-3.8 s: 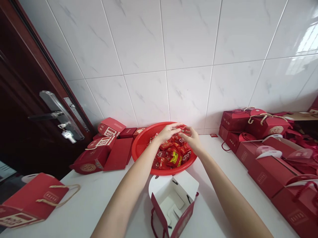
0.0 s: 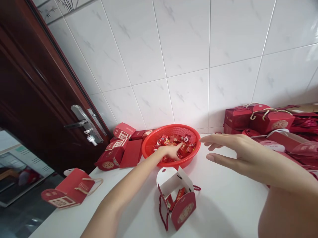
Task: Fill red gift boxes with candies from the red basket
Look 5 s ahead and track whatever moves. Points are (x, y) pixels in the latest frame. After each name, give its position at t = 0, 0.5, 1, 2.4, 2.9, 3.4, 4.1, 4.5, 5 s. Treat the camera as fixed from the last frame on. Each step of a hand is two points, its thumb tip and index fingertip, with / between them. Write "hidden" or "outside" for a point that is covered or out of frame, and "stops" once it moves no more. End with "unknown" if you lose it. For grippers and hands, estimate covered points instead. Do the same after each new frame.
red gift box with red cord handles: (177, 200) (177, 200) (177, 200) (170, 213) (168, 221) (168, 215) (170, 212) (167, 217) (167, 219)
left hand: (178, 163)/(183, 141) (175, 155)/(175, 155) (171, 147)/(171, 144) (160, 193)/(163, 185) (163, 214)/(179, 195) (165, 199)/(174, 173) (170, 197)/(178, 164) (170, 199)/(175, 176) (175, 194)/(170, 201)
right hand: (209, 155)/(199, 144) (210, 154)/(200, 143) (206, 156)/(196, 146) (189, 205)/(180, 184) (182, 203)/(176, 174) (185, 206)/(201, 211) (186, 209)/(189, 206) (182, 223)/(178, 205) (184, 205)/(186, 188)

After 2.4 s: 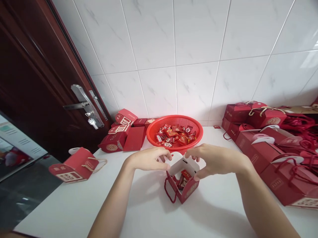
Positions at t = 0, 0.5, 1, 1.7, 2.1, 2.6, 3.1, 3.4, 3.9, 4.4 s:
red gift box with red cord handles: (182, 181) (181, 186) (181, 182) (181, 182) (179, 184) (179, 185) (184, 184) (184, 185) (192, 176) (200, 181)
left hand: (169, 169)/(171, 163) (173, 184)/(186, 171) (174, 173)/(180, 155) (176, 174)/(182, 148) (177, 174)/(180, 157) (183, 170)/(176, 176) (180, 179)/(185, 172) (179, 183)/(186, 169) (191, 175)/(193, 157) (198, 162)/(199, 145)
right hand: (196, 177)/(187, 162) (189, 177)/(183, 154) (193, 177)/(205, 182) (192, 181)/(195, 179) (189, 191)/(185, 179) (190, 178)/(191, 167) (194, 174)/(189, 171) (190, 177)/(185, 167) (215, 156)/(212, 150) (196, 168)/(197, 152)

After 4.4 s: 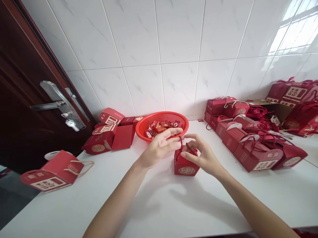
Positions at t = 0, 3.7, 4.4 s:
red gift box with red cord handles: (186, 161) (222, 115) (222, 115)
red gift box with tan rope handles: (56, 172) hidden (170, 168)
right hand: (183, 151)/(183, 139) (192, 168)/(199, 176) (176, 167)/(169, 162)

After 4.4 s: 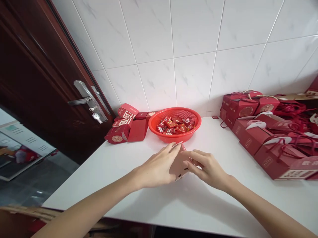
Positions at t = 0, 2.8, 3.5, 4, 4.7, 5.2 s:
red gift box with tan rope handles: (180, 162) (178, 153) stops
handful of red and white wrapped candies: hidden (186, 117) (181, 117) (181, 116) (182, 114) (189, 109)
left hand: (180, 175)/(182, 146) (180, 131)/(179, 128) (178, 114)/(178, 111) (178, 115)/(178, 111) (179, 112)/(179, 113) (172, 122)/(171, 120)
right hand: (186, 162)/(179, 156) (185, 115)/(184, 116) (180, 118)/(179, 117) (181, 118)/(182, 119) (181, 115)/(187, 116) (187, 108)/(193, 114)

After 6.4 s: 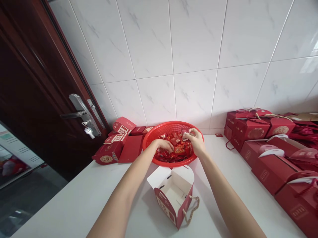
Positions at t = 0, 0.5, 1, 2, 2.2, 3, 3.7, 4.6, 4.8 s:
left hand: (171, 155)/(174, 152) (178, 157)/(180, 151) (180, 157)/(182, 152) (178, 134)/(175, 135) (176, 133)/(174, 136) (166, 133)/(163, 135) (165, 148)/(164, 144) (167, 144)/(166, 143) (169, 141)/(167, 141)

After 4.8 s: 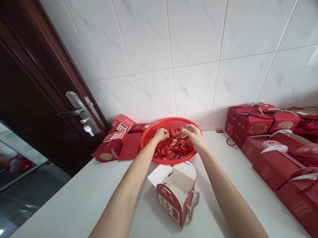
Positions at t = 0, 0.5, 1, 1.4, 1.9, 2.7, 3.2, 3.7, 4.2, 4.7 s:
dark red wrapped candy: hidden hidden hidden hidden hidden hidden hidden (177, 141) (172, 129) (175, 130)
left hand: (168, 138)/(166, 137) (171, 136)/(170, 137) (184, 152)/(185, 146) (170, 137)/(171, 134) (181, 150)/(185, 146) (181, 151)/(181, 148) (175, 162)/(176, 158) (177, 150)/(179, 145) (178, 135)/(176, 130) (181, 136)/(180, 132)
right hand: (182, 130)/(185, 127) (183, 129)/(187, 127) (188, 127)/(191, 126) (186, 127)/(189, 126) (186, 128)/(189, 126) (185, 128)/(188, 127) (185, 128)/(189, 126) (184, 127)/(188, 126) (183, 127)/(187, 127) (181, 127)/(186, 129)

